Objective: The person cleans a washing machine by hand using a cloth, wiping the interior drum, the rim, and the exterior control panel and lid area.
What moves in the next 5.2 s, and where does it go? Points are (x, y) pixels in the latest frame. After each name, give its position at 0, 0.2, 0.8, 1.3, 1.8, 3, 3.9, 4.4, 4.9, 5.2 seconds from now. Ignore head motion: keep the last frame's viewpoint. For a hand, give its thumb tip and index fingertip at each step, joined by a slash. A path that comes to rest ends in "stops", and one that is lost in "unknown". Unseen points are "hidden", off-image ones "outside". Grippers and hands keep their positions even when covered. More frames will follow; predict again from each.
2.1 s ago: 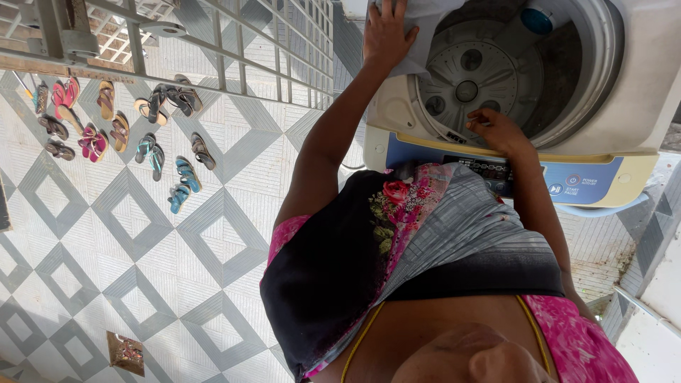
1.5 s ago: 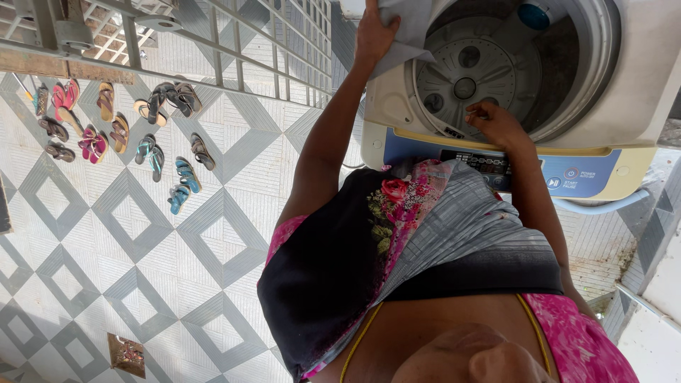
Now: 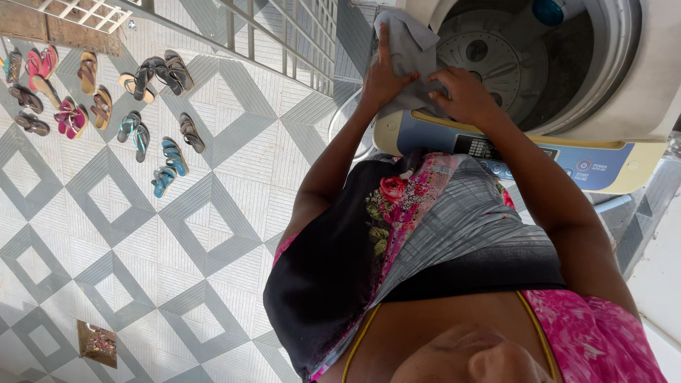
grey cloth: (408, 64) (404, 52) (398, 12) outside outside outside (607, 23) (553, 142) (422, 109) (427, 105)
left hand: (415, 75)/(377, 25) (379, 66)/(360, 48) (412, 99)/(392, 69) (409, 93)/(391, 65) (409, 91)/(391, 62) (433, 117)/(430, 98) (433, 117)/(431, 100) (428, 101)/(425, 68) (424, 93)/(420, 59) (422, 91)/(420, 58)
right hand: (432, 98)/(430, 81) (388, 93)/(378, 73) (395, 9)/outside outside outside outside (624, 29)/(632, 17) (557, 144)/(559, 141) (419, 123)/(424, 116) (434, 123)/(429, 117)

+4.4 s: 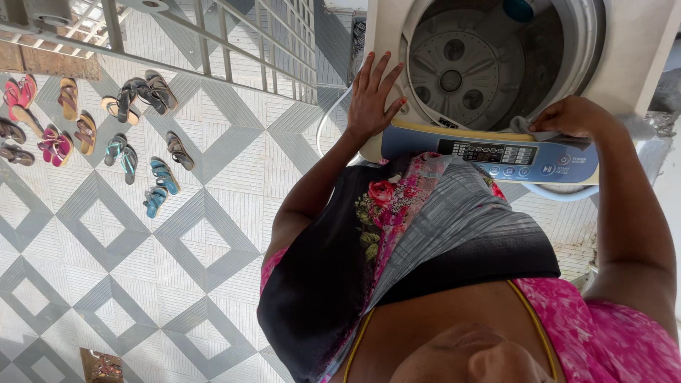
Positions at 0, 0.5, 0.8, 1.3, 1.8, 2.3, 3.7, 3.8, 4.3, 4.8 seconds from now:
grey cloth: (532, 129) (403, 106) (407, 102) (397, 106) (576, 95) (399, 111) (403, 76) (402, 78) hidden hidden
left hand: (407, 98)/(401, 66) (403, 90)/(396, 57) (401, 89)/(395, 56) (401, 89)/(395, 58) (400, 93)/(391, 78) (396, 92)/(389, 79) (381, 87)/(370, 58) (381, 88)/(371, 60) (376, 95)/(364, 67) (390, 93)/(378, 64)
right hand: (537, 130)/(538, 126) (400, 120)/(405, 112) (415, 119)/(410, 114) (400, 125)/(394, 117) (572, 131)/(572, 127) (400, 125)/(394, 113) (374, 109)/(374, 99) stops

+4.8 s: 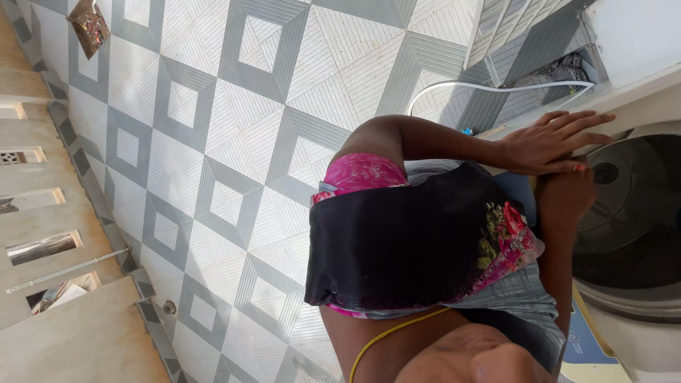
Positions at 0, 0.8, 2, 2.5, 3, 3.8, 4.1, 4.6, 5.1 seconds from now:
grey cloth: hidden hidden (555, 216) (599, 304) (550, 183) (566, 260) (572, 222) (635, 379) (637, 218)
left hand: (581, 170)/(607, 139) (587, 167)/(615, 138) (579, 163)/(606, 133) (549, 99)/(546, 89) unknown
right hand: (551, 160)/(563, 154) (544, 169)/(551, 169) (547, 213)/(557, 202) (596, 293)/(596, 283) (540, 188)/(546, 173) (564, 252)/(569, 243) (567, 228)/(570, 219) (622, 315)/(624, 327) (637, 226)/(647, 215)

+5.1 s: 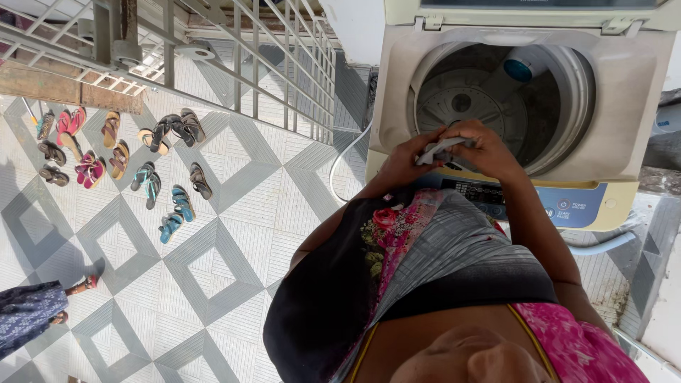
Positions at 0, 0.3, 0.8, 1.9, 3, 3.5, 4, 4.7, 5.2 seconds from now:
grey cloth: (443, 150) (441, 126) (371, 59) (414, 60) (409, 146) (412, 147) (416, 140) (424, 164) (411, 157)
left hand: (439, 168)/(440, 133) (420, 113)/(414, 125) (392, 82)/(394, 77) (401, 39)/(377, 40) (399, 139)/(402, 109) (405, 132)/(425, 129) (402, 124)/(429, 113) (415, 183)/(428, 153) (401, 174)/(401, 155)
right hand: (448, 154)/(442, 145) (457, 148)/(460, 140) (460, 162)/(464, 154) (461, 171)/(463, 160) (460, 168)/(462, 155) (461, 166)/(464, 155) (461, 163)/(465, 152) (471, 161)/(464, 147) (466, 161)/(467, 148)

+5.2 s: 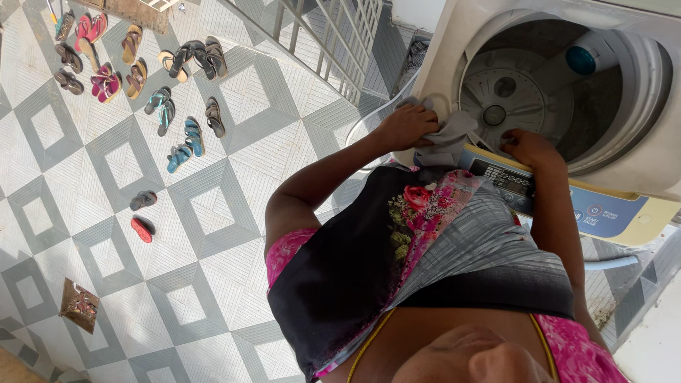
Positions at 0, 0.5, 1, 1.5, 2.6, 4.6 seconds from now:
grey cloth: (447, 133) (500, 157) (480, 155) (452, 141) (622, 180) hidden
left hand: (432, 149)/(436, 129) (481, 176)/(493, 161) (462, 116)/(473, 82) (448, 105)/(447, 67) (445, 106)/(445, 68) (439, 108)/(441, 73)
right hand: (502, 150)/(506, 137) (503, 131)/(503, 122) (471, 150)/(475, 144) (460, 146)/(456, 136) (649, 169)/outside unknown

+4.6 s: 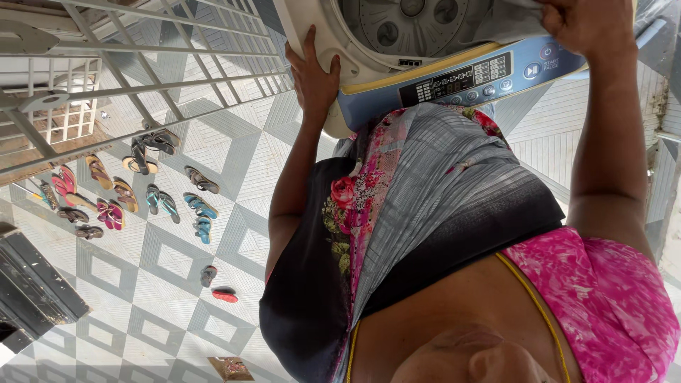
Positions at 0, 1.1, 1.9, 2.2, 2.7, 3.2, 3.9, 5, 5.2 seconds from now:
grey cloth: hidden (547, 16) outside outside outside outside hidden outside outside

